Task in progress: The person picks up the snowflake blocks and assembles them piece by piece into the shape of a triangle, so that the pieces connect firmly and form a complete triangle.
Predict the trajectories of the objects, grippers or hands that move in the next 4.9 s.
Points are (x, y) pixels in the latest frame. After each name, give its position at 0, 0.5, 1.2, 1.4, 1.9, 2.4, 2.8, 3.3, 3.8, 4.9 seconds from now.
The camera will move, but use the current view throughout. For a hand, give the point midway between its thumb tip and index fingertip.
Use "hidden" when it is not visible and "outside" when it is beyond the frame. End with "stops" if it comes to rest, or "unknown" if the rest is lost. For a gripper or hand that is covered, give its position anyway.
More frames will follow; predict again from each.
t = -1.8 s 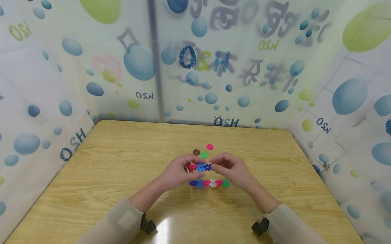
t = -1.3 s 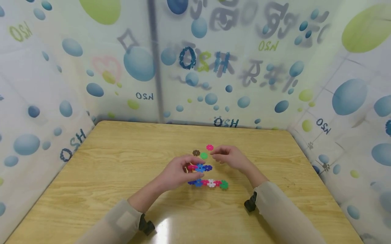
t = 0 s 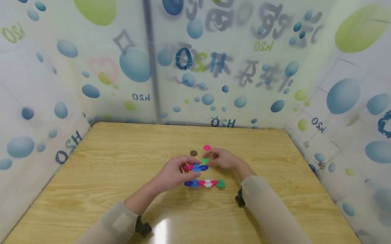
light green snowflake block: (205, 161) (207, 161) (213, 164) (214, 166) (213, 168) stops
right hand: (202, 160) (204, 161) (210, 161) (212, 163) (210, 165) (209, 165) (209, 167) (209, 168) (207, 168) (211, 151)

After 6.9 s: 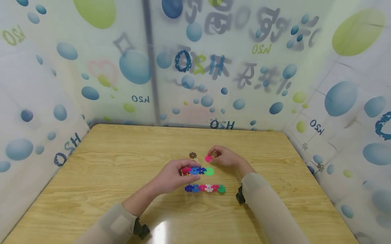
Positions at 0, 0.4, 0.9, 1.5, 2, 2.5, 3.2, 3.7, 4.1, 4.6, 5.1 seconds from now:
light green snowflake block: (210, 171) (209, 172) (208, 171) (208, 172) (207, 172) (208, 172) (207, 170) (206, 170) (204, 170) (203, 171) (200, 170)
pink snowflake block: (208, 159) (211, 160) (213, 159) (218, 170) (216, 170) (215, 170) (215, 169) (214, 170) (212, 170) (210, 170) (208, 171)
right hand: (206, 159) (208, 159) (209, 159) (216, 169) (214, 170) (213, 170) (212, 170) (211, 170) (210, 171) (207, 171) (209, 158)

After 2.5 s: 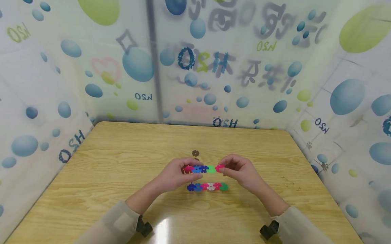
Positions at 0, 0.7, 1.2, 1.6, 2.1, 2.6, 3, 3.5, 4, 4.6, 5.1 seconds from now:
multicolored snowflake block assembly: (200, 178) (201, 176) (199, 178) (199, 177) (197, 178) (195, 177) (190, 175) (188, 174) (189, 174) stops
light green snowflake block: (211, 169) (210, 167) (209, 168) (208, 168) (206, 168) (204, 168) (198, 166) (197, 164) (197, 164) (198, 165) (200, 166)
pink snowflake block: (219, 168) (219, 167) (218, 167) (216, 167) (214, 168) (212, 169) (207, 166) (205, 164) (206, 164) stops
brown snowflake block: (197, 160) (197, 160) (197, 160) (197, 160) (197, 160) (197, 160) (197, 160) hidden hidden hidden (216, 164)
left hand: (200, 170) (201, 169) (202, 169) (202, 169) (201, 169) (198, 168) (192, 167) (190, 165) (191, 165) (192, 165) (194, 167)
right hand: (216, 168) (215, 168) (214, 167) (213, 169) (211, 169) (212, 156) (200, 153) (196, 162) (197, 163) (203, 165) (214, 164)

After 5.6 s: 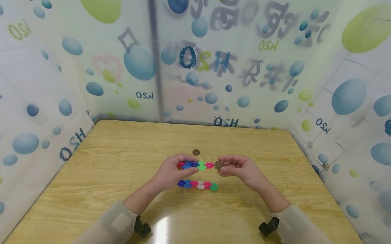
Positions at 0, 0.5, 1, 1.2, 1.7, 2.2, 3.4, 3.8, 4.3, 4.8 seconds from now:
right hand: (217, 164) (215, 164) (214, 163) (214, 163) (214, 163) (213, 163) (213, 164) (212, 153) (200, 149) (195, 155)

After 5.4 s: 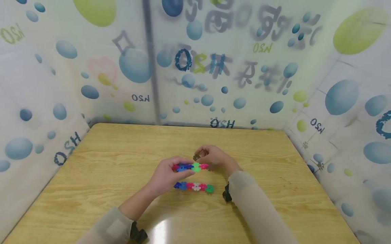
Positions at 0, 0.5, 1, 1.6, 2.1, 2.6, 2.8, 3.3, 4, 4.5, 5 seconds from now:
multicolored snowflake block assembly: (189, 177) (188, 174) (189, 170) (189, 160) (194, 158) (200, 163) (200, 164) (199, 168) (199, 171) stops
light green snowflake block: (196, 167) (195, 164) (194, 157) (188, 141) (191, 143) (196, 153) (196, 156) (192, 159) (189, 164) (187, 167) (190, 170)
pink snowflake block: (205, 166) (203, 162) (202, 156) (194, 137) (197, 139) (203, 149) (202, 151) (197, 154) (195, 157) (190, 162) (193, 165)
brown snowflake block: hidden hidden (210, 154) (201, 132) (204, 135) (211, 145) (210, 147) (204, 147) (203, 152) (196, 157) (200, 161)
brown snowflake block: (196, 157) (201, 156) (219, 169) hidden hidden hidden hidden hidden hidden (220, 171) (218, 154)
left hand: (191, 168) (190, 165) (189, 158) (182, 143) (185, 145) (190, 155) (190, 158) (196, 159) (197, 163) (202, 168) (203, 171)
right hand: (194, 158) (199, 156) (215, 169) (204, 175) (203, 167) (208, 167) (209, 168) (208, 172) (207, 175) (206, 177) (215, 153)

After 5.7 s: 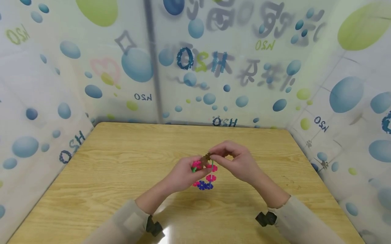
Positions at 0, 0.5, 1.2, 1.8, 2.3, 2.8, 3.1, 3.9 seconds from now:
pink snowflake block: (197, 165) (196, 165) (194, 160) (195, 160) (200, 162) (202, 159) (200, 160) (200, 161)
brown snowflake block: (208, 157) (207, 157) (202, 151) (204, 150) (205, 152) (207, 147) stops
left hand: (208, 170) (209, 167) (206, 163) (206, 158) (200, 158) (202, 146) stops

